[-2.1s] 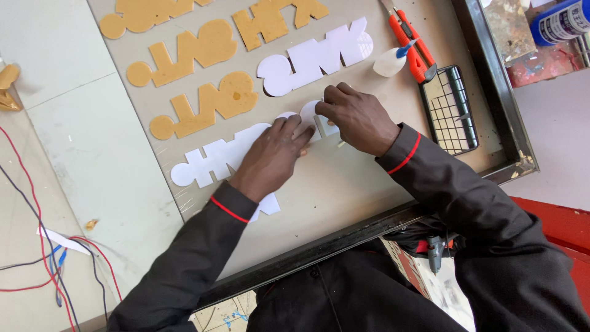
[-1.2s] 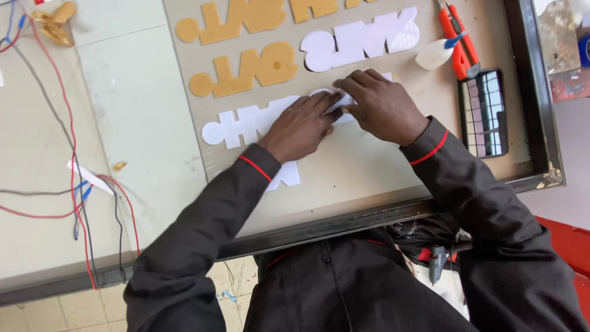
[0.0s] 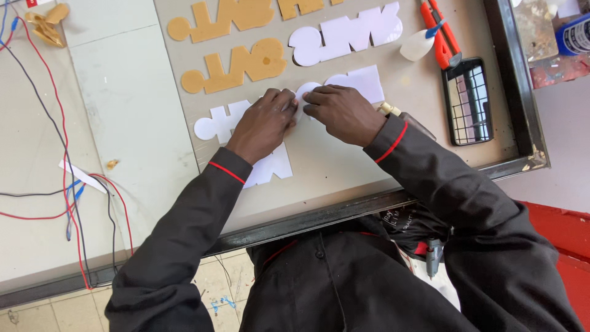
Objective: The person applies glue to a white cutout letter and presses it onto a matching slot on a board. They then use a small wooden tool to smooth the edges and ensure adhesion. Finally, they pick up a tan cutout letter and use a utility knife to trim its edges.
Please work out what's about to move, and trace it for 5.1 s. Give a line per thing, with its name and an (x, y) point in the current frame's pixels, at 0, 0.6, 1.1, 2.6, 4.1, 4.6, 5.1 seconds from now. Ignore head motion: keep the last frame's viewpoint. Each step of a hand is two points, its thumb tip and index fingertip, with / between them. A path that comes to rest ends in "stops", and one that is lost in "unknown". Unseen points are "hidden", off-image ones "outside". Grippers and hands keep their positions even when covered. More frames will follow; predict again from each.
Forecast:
brown spray bottle with cream nozzle: (411, 124) (411, 124) (411, 124) (328, 169) (335, 175) stops
left hand: (291, 121)/(292, 112) (286, 124)/(296, 118) (274, 122)/(296, 109) (274, 121)/(296, 114) (256, 120)/(262, 97) (254, 135)/(269, 110) (258, 134)/(268, 110)
right hand: (320, 108)/(309, 113) (321, 107)/(305, 101) (429, 63)/(443, 73) (313, 154)/(312, 141) (316, 110)/(304, 112) (312, 110)/(302, 113) (301, 121)/(283, 120)

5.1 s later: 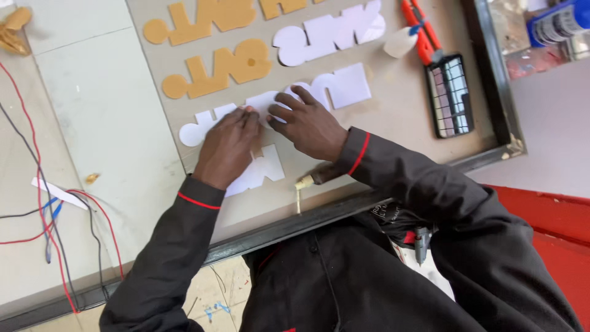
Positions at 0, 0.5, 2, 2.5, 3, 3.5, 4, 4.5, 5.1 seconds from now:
brown spray bottle with cream nozzle: (324, 172) (324, 172) (324, 172) (324, 176) (317, 139) (310, 134) (330, 141) (341, 140) (341, 140)
left hand: (247, 138)/(255, 113) (238, 138)/(253, 128) (237, 139)/(258, 119) (241, 132)/(256, 128) (234, 138)/(257, 129) (236, 137)/(257, 129) (237, 138)/(257, 127) (237, 139)/(259, 125) (237, 138)/(259, 118)
right hand: (289, 122)/(272, 122) (292, 118)/(275, 123) (267, 106)/(272, 103) (332, 185)/(329, 164) (307, 153)/(315, 134) (284, 143)/(306, 130) (305, 151)/(322, 136) (287, 122)/(274, 126) (285, 125)/(271, 129)

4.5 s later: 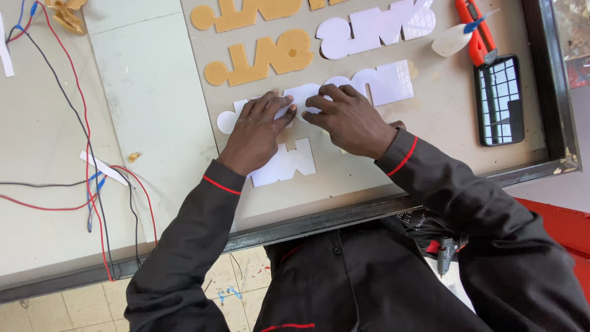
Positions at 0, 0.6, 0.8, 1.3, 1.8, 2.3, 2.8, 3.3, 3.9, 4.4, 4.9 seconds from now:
left hand: (272, 129)/(294, 117) (272, 128)/(294, 110) (274, 130)/(294, 111) (310, 122)/(309, 93) (310, 122)/(308, 94) (272, 133)/(270, 96) (269, 131)/(273, 94) (267, 133)/(266, 88) (264, 135)/(262, 93) (248, 137)/(240, 106) (255, 133)/(247, 97)
right hand: (323, 116)/(309, 119) (320, 119)/(306, 121) (324, 119)/(310, 120) (400, 105)/(383, 58) (396, 100)/(384, 58) (352, 119)/(347, 74) (340, 117)/(332, 78) (318, 133)/(310, 86) (298, 128)/(292, 86) (262, 138)/(258, 97) (328, 120)/(326, 88)

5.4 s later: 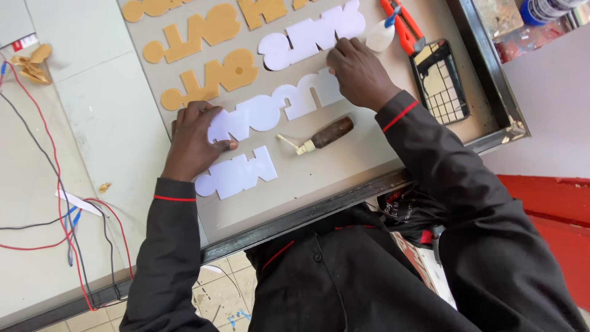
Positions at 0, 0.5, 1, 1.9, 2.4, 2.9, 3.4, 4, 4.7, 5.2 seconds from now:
white glue bottle with blue nozzle: (381, 35) (381, 35) (381, 35) (381, 35) (381, 35) (382, 35) (368, 41) (349, 62) stops
white STAR word cutout with tan backing: (312, 36) (312, 36) (312, 36) (312, 36) (313, 36) (315, 31) (279, 15) (226, 29) (229, 57) (207, 63)
left hand: (235, 145)/(222, 111) (234, 142)/(221, 111) (235, 143)/(222, 111) (220, 104)/(208, 76) (295, 68)/(275, 26) (294, 63)/(272, 11) (242, 49)/(270, 57) (192, 72)/(232, 68) (201, 75)/(234, 67) (175, 86)/(219, 71)
right hand: (339, 66)/(336, 68) (351, 57)/(335, 63) (340, 57)/(329, 63) (287, 75)/(276, 59) (409, 18)/outside (378, 41)/(384, 27) (356, 51)/(369, 39) (302, 128)/(288, 98) (247, 119)/(243, 118) (233, 131)/(230, 129)

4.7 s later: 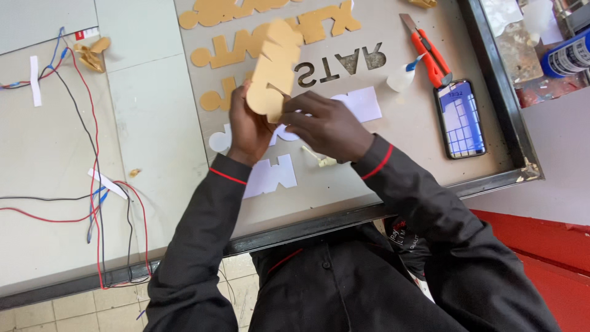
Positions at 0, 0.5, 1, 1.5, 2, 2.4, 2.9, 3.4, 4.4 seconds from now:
orange utility knife: (431, 56) (431, 56) (431, 56) (425, 39) (267, 142) (275, 141) stops
white STAR word cutout with tan backing: (275, 69) (252, 71) (245, 58) (235, 56) (202, 62) (201, 67) (201, 68) (203, 69) (207, 72)
left hand: (247, 81)/(276, 78) (223, 88)/(263, 80) (219, 80)/(261, 80) (210, 81)/(251, 76) (178, 89)/(223, 74) (177, 94)/(220, 76) (179, 94)/(220, 77) (181, 93)/(222, 76) (189, 92)/(224, 77)
right hand: (285, 124)/(282, 123) (269, 134)/(267, 132) (433, 21)/(426, 30) (411, 24)/(428, 13) (273, 149)/(251, 132) (268, 153)/(248, 132) stops

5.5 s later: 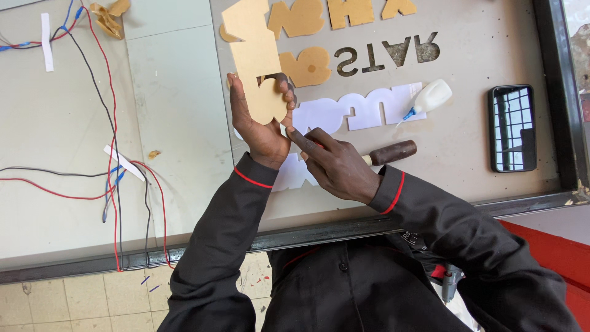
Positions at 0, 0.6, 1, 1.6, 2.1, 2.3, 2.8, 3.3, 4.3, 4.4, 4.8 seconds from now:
orange utility knife: (315, 146) (309, 147) (308, 146) (309, 148) (310, 146) (309, 147) (307, 145) (306, 145) (306, 144) (307, 144) (320, 130)
left hand: (229, 78)/(268, 67) (231, 77)/(266, 66) (231, 76)/(270, 69) (231, 78)/(269, 72) (233, 81)/(271, 75) (232, 82)/(270, 72) (227, 81)/(259, 62) (229, 82)/(263, 63) (231, 81)/(261, 57) stops
right hand: (310, 157)/(289, 132) (309, 157)/(286, 130) (302, 153)/(285, 129) (303, 154)/(286, 130) (307, 155)/(287, 131) (306, 154)/(286, 132) (303, 150)/(290, 125) (301, 151)/(286, 128) (305, 148)/(289, 125) (305, 148)/(289, 126) (314, 134)/(304, 108)

